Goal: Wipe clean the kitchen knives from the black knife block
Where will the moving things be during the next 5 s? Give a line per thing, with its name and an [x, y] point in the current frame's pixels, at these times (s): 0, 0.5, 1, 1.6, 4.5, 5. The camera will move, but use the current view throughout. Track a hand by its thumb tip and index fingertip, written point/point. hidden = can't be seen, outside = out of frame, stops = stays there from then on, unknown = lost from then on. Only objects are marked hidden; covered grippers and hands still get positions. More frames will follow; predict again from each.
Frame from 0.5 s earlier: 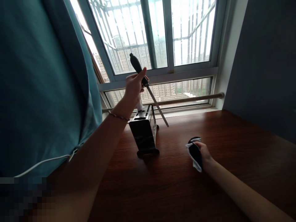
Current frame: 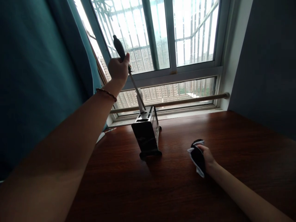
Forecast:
black-handled honing steel: [130, 72] [133, 76] [143, 84] [145, 100] stops
cleaver with white-wrapped handle: [140, 102] [140, 102] [140, 102] [140, 102] [131, 84] [174, 141]
grey and black cleaning cloth: [197, 158] [197, 158] [196, 158] hidden [184, 146] [197, 143]
left hand: [129, 53]/[129, 66] [134, 61]/[132, 72] [147, 76]/[140, 80] [149, 104]/[142, 104] [93, 75]/[89, 78] [159, 133]/[160, 132]

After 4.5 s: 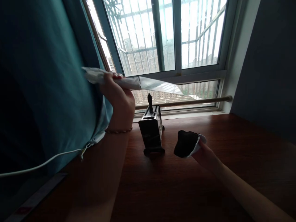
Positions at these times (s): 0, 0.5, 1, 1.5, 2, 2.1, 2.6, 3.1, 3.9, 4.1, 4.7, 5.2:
cleaver with white-wrapped handle: [146, 84] [184, 133] [190, 137] [189, 138] [190, 138] [190, 138] [189, 139] [188, 140] [183, 147] [185, 149] [177, 163] [177, 163]
grey and black cleaning cloth: [187, 144] [199, 141] [202, 142] [204, 142] [205, 143] [205, 143] [204, 143] [202, 144] [208, 143] [222, 141] [184, 153] [191, 150]
left hand: [112, 74]/[110, 77] [166, 129]/[167, 128] [167, 155]/[163, 144] [177, 151]/[177, 151] [176, 151]/[174, 151] [177, 150]/[175, 152] [180, 164]/[177, 163] [184, 157]/[177, 157] [177, 164]/[173, 160] [175, 167]/[172, 162] stops
right hand: [197, 138]/[190, 135] [200, 137]/[199, 135] unknown

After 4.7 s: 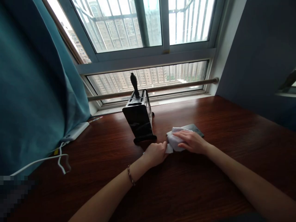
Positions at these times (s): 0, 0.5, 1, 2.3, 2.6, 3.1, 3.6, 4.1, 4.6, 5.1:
cleaver with white-wrapped handle: [170, 149] [170, 148] [178, 140] [174, 141] [175, 141] [170, 148] [170, 148] [171, 147] [175, 140] [173, 142]
grey and black cleaning cloth: [177, 138] [183, 134] [205, 124] [196, 130] [197, 129] [185, 134] [185, 133] [186, 133] [208, 133] [200, 133]
left hand: [168, 153]/[165, 150] [170, 153]/[165, 149] [174, 156]/[165, 150] [171, 150]/[165, 150] stops
right hand: [181, 145]/[178, 137] [175, 144]/[172, 135] [194, 127]/[191, 124] [180, 136]/[178, 133] [183, 132]/[183, 132] [173, 147]/[167, 139] [175, 144]/[169, 137] [176, 143]/[169, 136] [191, 128]/[188, 127] [186, 136]/[185, 140]

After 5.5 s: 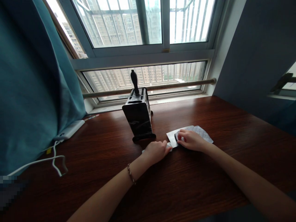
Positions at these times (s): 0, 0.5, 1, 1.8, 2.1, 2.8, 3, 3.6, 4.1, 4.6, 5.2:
grey and black cleaning cloth: [196, 133] [215, 135] [209, 133] [210, 132] [186, 129] [217, 132] [204, 130] [187, 132] [193, 132] [209, 131] [212, 143]
right hand: [180, 141]/[181, 141] [195, 130]/[194, 131] [190, 127]/[191, 129] [187, 129]/[189, 131] [177, 142]/[173, 138] [195, 123]/[195, 125] [185, 127]/[183, 125] [173, 141]/[168, 136] [176, 135]/[174, 131] [188, 127]/[187, 125] [193, 125]/[195, 127]

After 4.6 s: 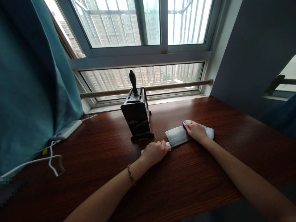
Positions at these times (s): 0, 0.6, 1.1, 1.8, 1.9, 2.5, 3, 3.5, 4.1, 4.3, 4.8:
grey and black cleaning cloth: [206, 130] [208, 142] [209, 144] [208, 145] [208, 145] [208, 145] [200, 154] [200, 156] [196, 158] [199, 156] [210, 143]
right hand: [185, 127]/[185, 124] [190, 125]/[192, 126] [192, 130]/[193, 131] [191, 130]/[193, 130] [190, 130]/[192, 131] [188, 132]/[191, 133] [177, 140]/[181, 141] [178, 141]/[181, 142] [173, 146]/[177, 147] [176, 143]/[178, 144] [192, 134]/[193, 133]

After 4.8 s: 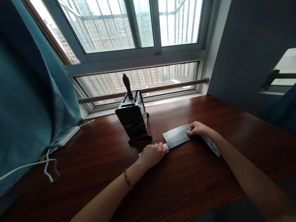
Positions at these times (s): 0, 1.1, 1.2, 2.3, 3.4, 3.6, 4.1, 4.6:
grey and black cleaning cloth: [208, 142] [201, 137] [202, 137] [201, 145] [202, 145] [203, 136] [202, 136] [199, 135]
right hand: [190, 134]/[191, 133] [178, 132]/[181, 134] [180, 131]/[182, 132] [187, 126]/[189, 128] [186, 127]/[188, 128] [182, 129]/[184, 130] [181, 130]/[183, 131] [177, 133]/[179, 133]

